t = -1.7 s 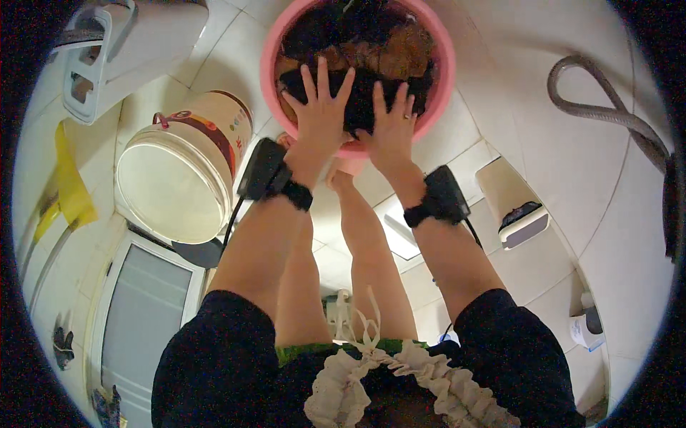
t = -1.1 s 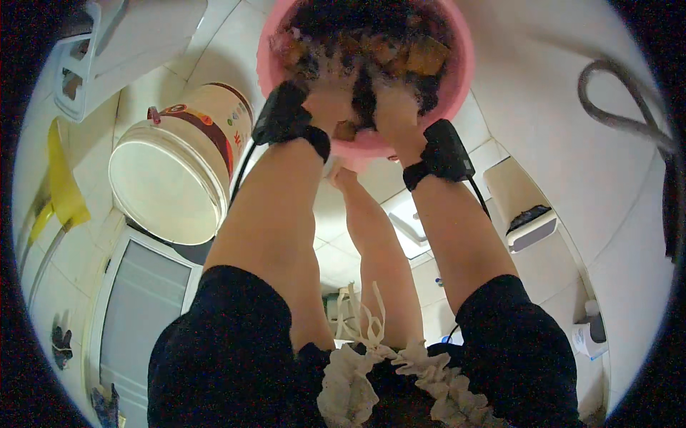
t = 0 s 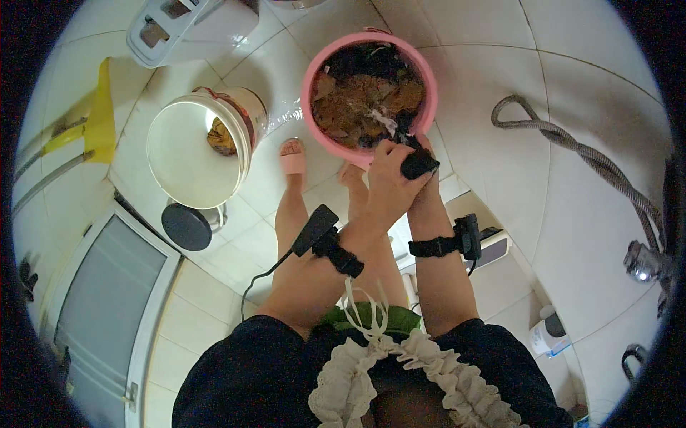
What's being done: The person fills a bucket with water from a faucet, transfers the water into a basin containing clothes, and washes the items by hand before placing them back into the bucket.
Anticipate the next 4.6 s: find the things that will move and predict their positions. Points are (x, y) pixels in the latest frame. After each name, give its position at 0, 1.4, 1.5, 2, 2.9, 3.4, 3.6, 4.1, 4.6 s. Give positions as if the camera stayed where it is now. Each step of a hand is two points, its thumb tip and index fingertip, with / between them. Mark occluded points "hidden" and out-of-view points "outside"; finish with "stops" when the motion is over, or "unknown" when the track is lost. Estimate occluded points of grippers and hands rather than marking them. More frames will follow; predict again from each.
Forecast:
small black garment: (416, 160) (218, 134) (218, 134) (218, 134) (218, 134) (218, 134) hidden hidden hidden
brown garment: (359, 105) (338, 137) (342, 149) (375, 212) (374, 180) (363, 114) (361, 111) (356, 117) (358, 129)
left hand: (424, 174)/(408, 151) (312, 155)/(307, 141) (341, 165)/(333, 138) (406, 243)/(414, 171) (397, 172)/(395, 155) (346, 142)/(337, 103) (354, 139)/(352, 100) (346, 121)/(340, 107) (357, 117)/(375, 122)
right hand: (423, 132)/(404, 125) (381, 178)/(387, 175) (387, 195)/(392, 188) (501, 358)/(527, 335) (435, 190)/(423, 162) (386, 127)/(404, 96) (376, 127)/(382, 101) (375, 121)/(381, 107) (362, 149)/(373, 148)

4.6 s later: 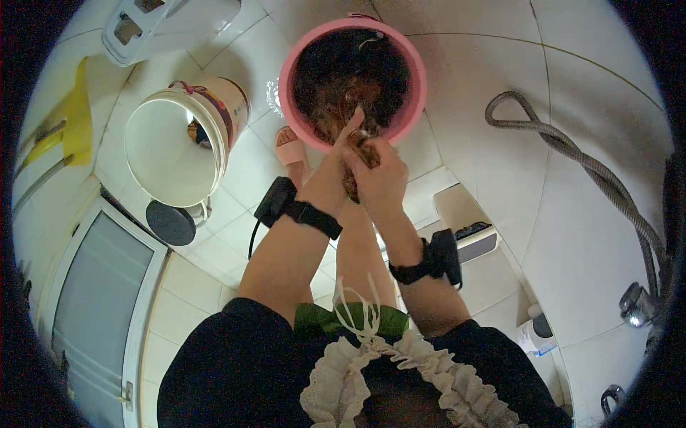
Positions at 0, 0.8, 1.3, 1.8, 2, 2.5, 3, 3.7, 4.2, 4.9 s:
brown garment: (355, 123) (361, 153) (354, 127) (373, 137) (373, 128) (380, 139) (350, 128) (358, 108) (352, 112) (343, 184)
left hand: (355, 110)/(377, 116) (352, 150)/(362, 147) (360, 108)/(374, 104) (389, 155)/(386, 142) (372, 157)/(369, 134) (395, 123)/(384, 110) (325, 106)/(330, 97) (335, 115)/(344, 89) (338, 116)/(332, 98) (325, 120)/(339, 130)
right hand: (360, 147)/(373, 146) (371, 140)/(375, 127) (367, 132)/(378, 138) (418, 77)/(391, 74) (399, 68)/(377, 69) (398, 103)/(378, 102) (381, 130)/(354, 123) (367, 131)/(377, 98) (368, 122)/(370, 110) (366, 207)/(362, 168)

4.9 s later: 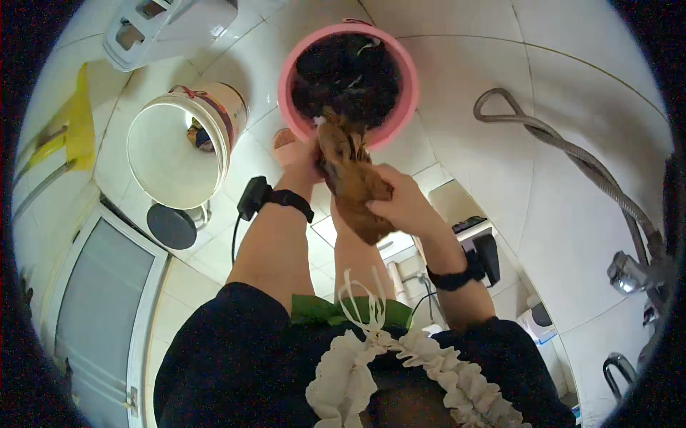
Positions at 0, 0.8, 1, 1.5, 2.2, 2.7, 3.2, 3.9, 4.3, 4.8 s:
brown garment: (352, 180) (384, 185) (377, 180) (390, 182) (334, 160) (180, 167) (208, 126) stops
black garment with gray trim: hidden hidden hidden hidden hidden (359, 91) (404, 108) (359, 132) (348, 144) (353, 112)
left hand: (328, 120)/(340, 129) (374, 166)/(387, 174) (348, 149)/(366, 155) (396, 191)/(378, 150) (323, 163)/(323, 149) (173, 172)/(164, 166) (263, 135)/(257, 129) (350, 146)/(344, 126) (304, 140)/(303, 132) (340, 147)/(326, 123)
right hand: (374, 201)/(368, 165) (408, 150)/(381, 141) (382, 155)/(379, 138) (403, 150)/(402, 145) (364, 115)/(359, 119) (366, 80)/(374, 82) (434, 123)/(423, 114) (393, 131)/(394, 131) (407, 121)/(395, 119) (380, 142)/(394, 117)

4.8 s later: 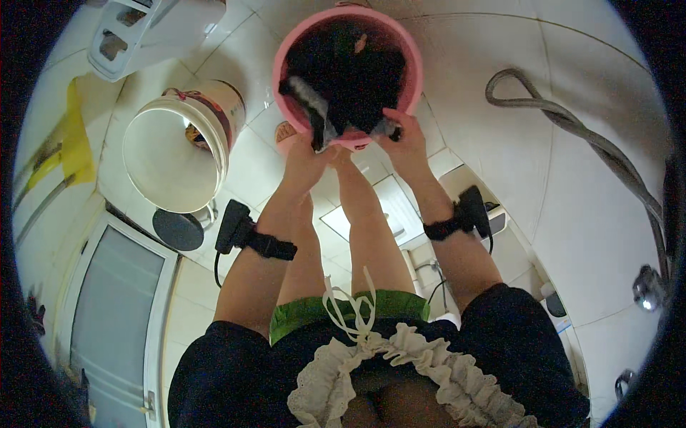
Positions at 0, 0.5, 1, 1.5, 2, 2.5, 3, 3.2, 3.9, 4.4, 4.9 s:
black garment with gray trim: (345, 107) (334, 105) (345, 110) (363, 124) (365, 118) (363, 144) (342, 133) (367, 125) (364, 108) (342, 125) (353, 155)
left hand: (334, 146)/(317, 122) (328, 117)/(327, 88) (322, 122)/(314, 113) (368, 163)/(360, 149) (356, 95)/(372, 101) (369, 120)/(353, 116) (343, 130)/(329, 104) (377, 119)/(363, 101) (327, 98)/(328, 100) (316, 113)/(325, 121) (341, 169)/(338, 164)
right hand: (377, 138)/(390, 109) (351, 111)/(355, 94) (368, 123)/(372, 115) (364, 121)/(378, 108) (349, 131)/(367, 127) (394, 102)/(370, 112) (359, 95)/(359, 90) (375, 98)/(359, 92) (389, 126)/(390, 113) (371, 156)/(375, 133) (402, 143)/(371, 141)

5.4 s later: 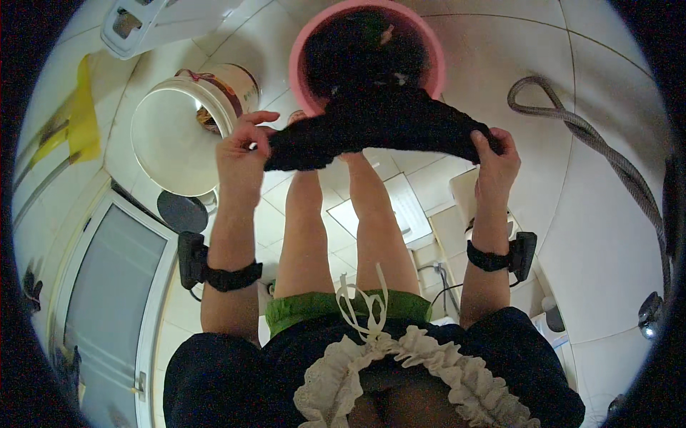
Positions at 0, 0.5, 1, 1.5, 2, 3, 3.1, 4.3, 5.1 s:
black garment with gray trim: (377, 126) (368, 92) (361, 91) (380, 114) (360, 125) (379, 180) (379, 186) (361, 173) (356, 165)
left hand: (270, 152)/(270, 143) (340, 117)/(336, 83) (341, 110)/(343, 103) (343, 131)/(345, 98) (387, 187)/(397, 160) (337, 122)/(369, 139) (342, 120)/(373, 136) (313, 152)/(340, 150) (369, 152)/(352, 131)
right hand: (471, 131)/(480, 130) (409, 103)/(406, 71) (384, 98)/(376, 80) (433, 142)/(430, 121) (403, 136)/(402, 119) (407, 222)/(393, 182) (407, 234)/(391, 194) (379, 183)/(363, 175) (336, 192)/(353, 183)

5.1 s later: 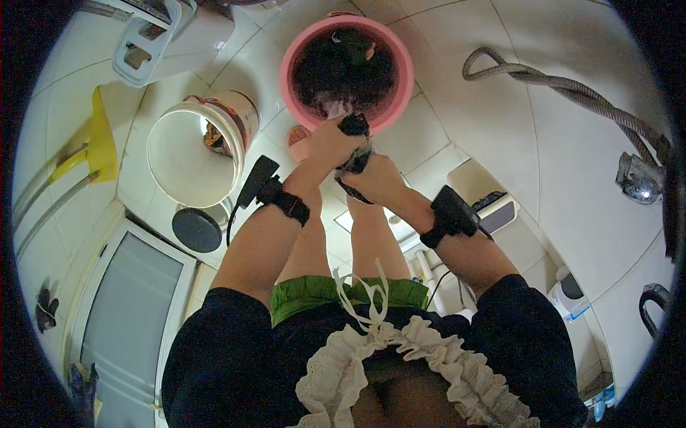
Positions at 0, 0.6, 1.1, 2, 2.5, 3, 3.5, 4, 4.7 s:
black garment with gray trim: (355, 148) (351, 134) (353, 133) (178, 196) (213, 167) (215, 136) (215, 136) (215, 136) hidden
dark green garment with peach collar: (356, 47) (356, 47) (356, 47) (356, 47) (356, 62) (395, 104) (408, 139) (354, 122) (353, 94)
left hand: (365, 140)/(348, 127) (332, 129)/(348, 134) (310, 160)/(308, 143) (155, 247)/(152, 235) (193, 204)/(188, 204) (337, 97)/(357, 104) (398, 120)/(405, 103) (308, 122)/(293, 115) (341, 102)/(325, 77)
right hand: (342, 175)/(355, 169) (352, 163)/(373, 135) (432, 145)/(428, 143) (294, 137)/(297, 125) (359, 76)/(364, 56) (407, 137)/(418, 113) (435, 200)/(434, 165) (433, 121)/(440, 112) (368, 105)/(381, 90)

